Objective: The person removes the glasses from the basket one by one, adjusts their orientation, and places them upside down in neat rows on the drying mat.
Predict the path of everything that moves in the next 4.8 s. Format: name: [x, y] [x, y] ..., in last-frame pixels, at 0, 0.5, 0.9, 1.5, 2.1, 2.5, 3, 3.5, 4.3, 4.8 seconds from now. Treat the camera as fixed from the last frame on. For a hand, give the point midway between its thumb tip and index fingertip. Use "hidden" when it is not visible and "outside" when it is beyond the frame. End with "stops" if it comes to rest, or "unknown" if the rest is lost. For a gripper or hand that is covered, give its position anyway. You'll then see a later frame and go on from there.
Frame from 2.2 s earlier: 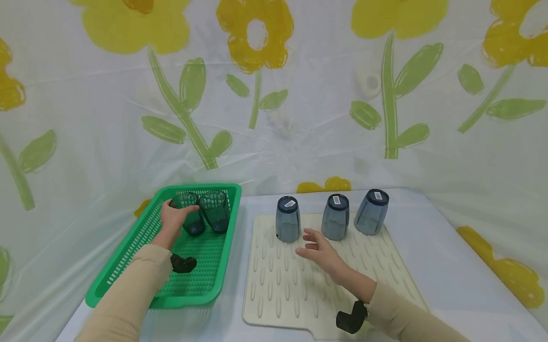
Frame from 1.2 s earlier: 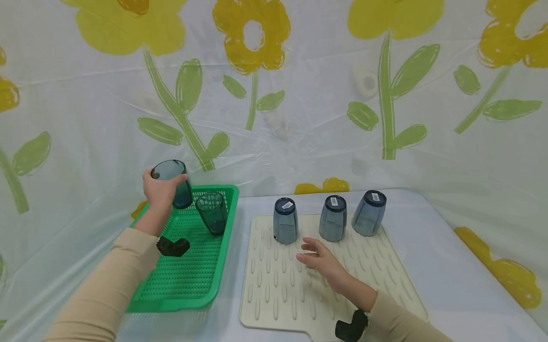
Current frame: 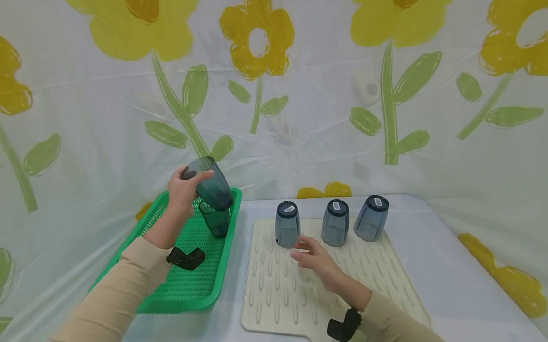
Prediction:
blue translucent glass: [211, 184] [236, 190] [251, 198] [267, 212] [278, 219] [285, 218] [291, 218] [298, 220] [317, 217] [324, 220]
left hand: [193, 167] [215, 176] [227, 184] [242, 199] [254, 212] [260, 214] [266, 219] [272, 224] [263, 222] [257, 220]
right hand: [293, 245] [285, 232] [284, 225] [285, 221] [294, 222] [301, 221] [307, 220] [314, 217] [334, 209] [342, 209]

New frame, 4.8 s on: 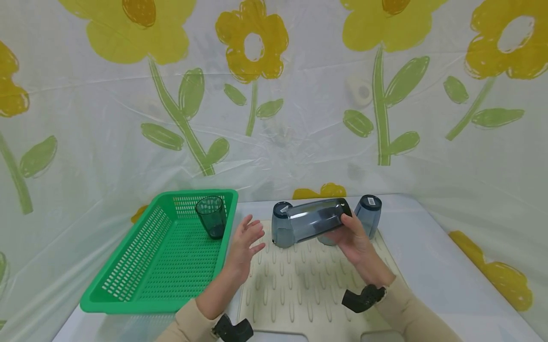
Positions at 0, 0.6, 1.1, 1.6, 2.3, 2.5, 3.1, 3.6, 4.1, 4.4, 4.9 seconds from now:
blue translucent glass: [319, 219] [330, 223] [340, 229] [350, 234] [360, 240] [363, 242] [372, 246] [378, 250] [380, 252] stops
left hand: [253, 220] [240, 216] [228, 210] [214, 202] [195, 201] [194, 202] [195, 205] [193, 209] [196, 212] stops
right hand: [336, 208] [347, 210] [357, 215] [368, 220] [378, 225] [380, 227] [386, 230] [385, 234] [385, 237] stops

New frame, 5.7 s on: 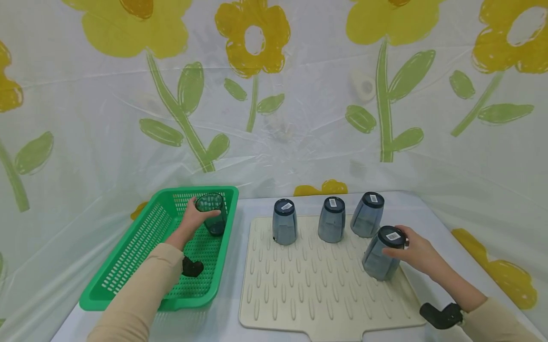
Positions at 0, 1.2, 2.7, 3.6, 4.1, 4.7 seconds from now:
blue translucent glass: [212, 215] [205, 216] [207, 192] [226, 193] [235, 201] [249, 211]
left hand: [203, 204] [197, 203] [194, 179] [211, 180] [222, 187] [234, 198]
right hand: [389, 241] [388, 236] [357, 219] [341, 220] [330, 221] [319, 228]

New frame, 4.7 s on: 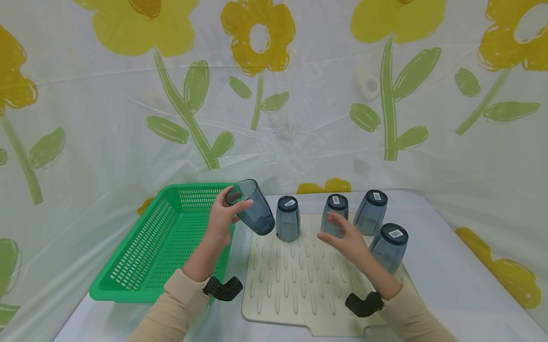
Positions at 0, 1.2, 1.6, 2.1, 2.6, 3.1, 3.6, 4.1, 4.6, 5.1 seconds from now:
blue translucent glass: [253, 207] [278, 228] [283, 229] [289, 232] [293, 231] [299, 230] [304, 232] [307, 237] stops
left hand: [239, 194] [260, 215] [267, 219] [270, 221] [272, 221] [276, 224] [279, 230] [285, 239] [283, 240] [275, 236]
right hand: [322, 225] [306, 238] [304, 242] [303, 242] [307, 240] [312, 237] [320, 232] [327, 231] [329, 229] [330, 225]

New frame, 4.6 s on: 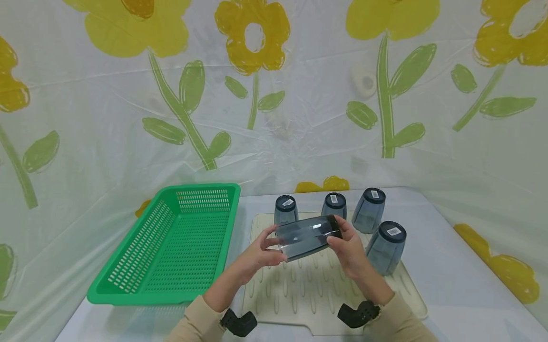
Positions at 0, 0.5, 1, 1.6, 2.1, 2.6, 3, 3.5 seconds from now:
blue translucent glass: [307, 237] [310, 236] [316, 237] [325, 243] [329, 249] [333, 251] stops
left hand: [281, 239] [273, 236] [268, 233] [262, 227] [263, 228] [268, 227] stops

